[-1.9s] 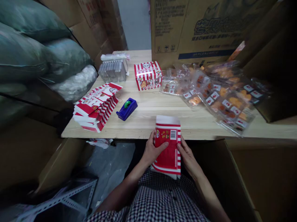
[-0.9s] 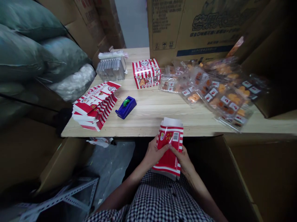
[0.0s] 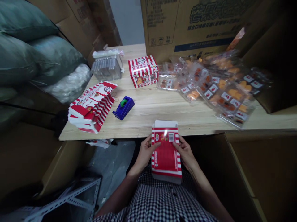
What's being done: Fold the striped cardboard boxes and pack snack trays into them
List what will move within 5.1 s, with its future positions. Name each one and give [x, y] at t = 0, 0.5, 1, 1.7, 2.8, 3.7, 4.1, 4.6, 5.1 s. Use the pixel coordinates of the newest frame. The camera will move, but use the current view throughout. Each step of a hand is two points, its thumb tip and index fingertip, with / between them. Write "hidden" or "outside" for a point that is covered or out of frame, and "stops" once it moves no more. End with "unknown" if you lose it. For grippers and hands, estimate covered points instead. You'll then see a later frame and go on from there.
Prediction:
red and white striped cardboard box: [166, 152] [165, 149] [167, 157] [164, 159] [166, 157] [166, 161] stops
left hand: [160, 142]/[159, 135] [160, 152]/[160, 142] [152, 139]/[150, 129] [154, 137]/[155, 137] [160, 131]/[163, 126] [159, 135]/[164, 133] [160, 137]/[166, 137] [162, 136]/[166, 134] [163, 145]/[168, 135]
right hand: [174, 144]/[172, 135] [171, 152]/[169, 144] [172, 143]/[177, 129] [178, 138]/[176, 134] [175, 131]/[171, 127] [176, 136]/[173, 134] [177, 139]/[174, 140] [175, 138]/[170, 137] [179, 141]/[171, 137]

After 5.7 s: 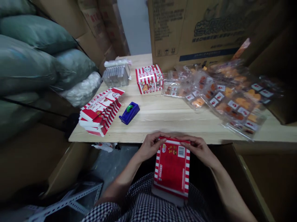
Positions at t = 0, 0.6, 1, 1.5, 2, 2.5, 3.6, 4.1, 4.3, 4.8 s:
red and white striped cardboard box: [172, 168] [178, 161] [176, 160] [159, 152] [135, 142] [147, 150] [164, 137] [163, 124] [164, 122] [165, 121]
clear plastic snack tray: [221, 102] [221, 102] [221, 102] [221, 102] [221, 102] [221, 102] [221, 102] [221, 102] [219, 95] [237, 87]
left hand: [167, 141]/[172, 137] [123, 113]/[122, 117] [120, 116]/[121, 117] [117, 123]/[119, 124] [127, 134]/[128, 127] [143, 147]/[136, 133] [156, 135]/[158, 135] [154, 120]/[152, 113] [154, 119]/[151, 109] [156, 117]/[155, 109]
right hand: [180, 143]/[175, 139] [195, 143]/[193, 139] [193, 145]/[192, 139] unknown

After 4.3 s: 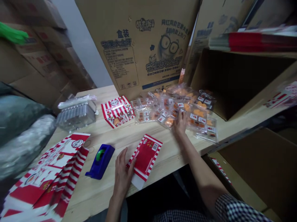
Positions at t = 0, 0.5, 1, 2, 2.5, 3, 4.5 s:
red and white striped cardboard box: [145, 158] [146, 160] [141, 165] [152, 166] [152, 167] [154, 171] [150, 173]
clear plastic snack tray: [183, 113] [191, 108] [144, 211] [113, 198] [112, 195] [114, 190] hidden
left hand: [134, 159]/[128, 148] [134, 159]/[131, 149] [133, 217]/[137, 210] [102, 210]/[103, 197] [105, 200]/[106, 195] [107, 190]/[110, 181] [131, 180]/[135, 168]
right hand: [175, 119]/[178, 111] [202, 107]/[198, 105] [139, 205]/[135, 190] [150, 184]/[138, 159] [151, 188]/[138, 161] [151, 189]/[140, 163] [143, 188]/[140, 159]

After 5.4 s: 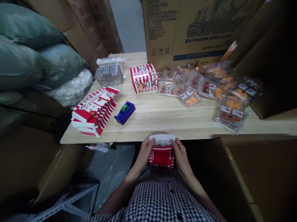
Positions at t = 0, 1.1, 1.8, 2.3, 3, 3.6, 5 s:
red and white striped cardboard box: [162, 154] [160, 154] [160, 158] [160, 165] stops
left hand: [156, 139]/[159, 136] [152, 144]/[152, 143] [154, 136]/[158, 129] [149, 144]/[155, 142] [158, 147]/[162, 143] [159, 144]/[163, 140] [156, 147]/[162, 142]
right hand: [172, 141]/[169, 137] [172, 140]/[166, 139] [171, 136]/[166, 134] [173, 144]/[168, 142] [168, 145]/[168, 148] [165, 144]/[163, 144] [171, 149]/[163, 142]

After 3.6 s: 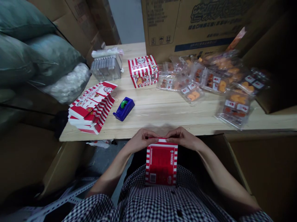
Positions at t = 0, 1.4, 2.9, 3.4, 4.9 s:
left hand: [160, 141]/[163, 138] [157, 144]/[163, 140] [154, 144]/[160, 141] [151, 149]/[156, 142] [117, 111]/[117, 113]
right hand: [166, 142]/[164, 141] [172, 147]/[164, 139] [171, 147]/[164, 141] [169, 150]/[163, 139] [170, 142]/[166, 138]

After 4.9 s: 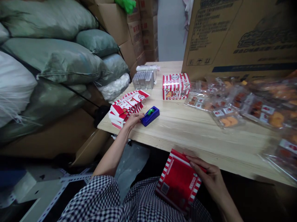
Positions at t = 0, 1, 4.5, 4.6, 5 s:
red and white striped cardboard box: [180, 180] [196, 139] hidden hidden hidden
red and white striped cardboard box: hidden hidden [122, 85] [143, 101] [184, 153]
left hand: [145, 116]/[144, 117] [196, 136]/[187, 119] [114, 109]/[119, 110] [130, 122]/[136, 123] [172, 144]/[170, 128]
right hand: [192, 163]/[187, 158] [200, 147]/[197, 139] unknown

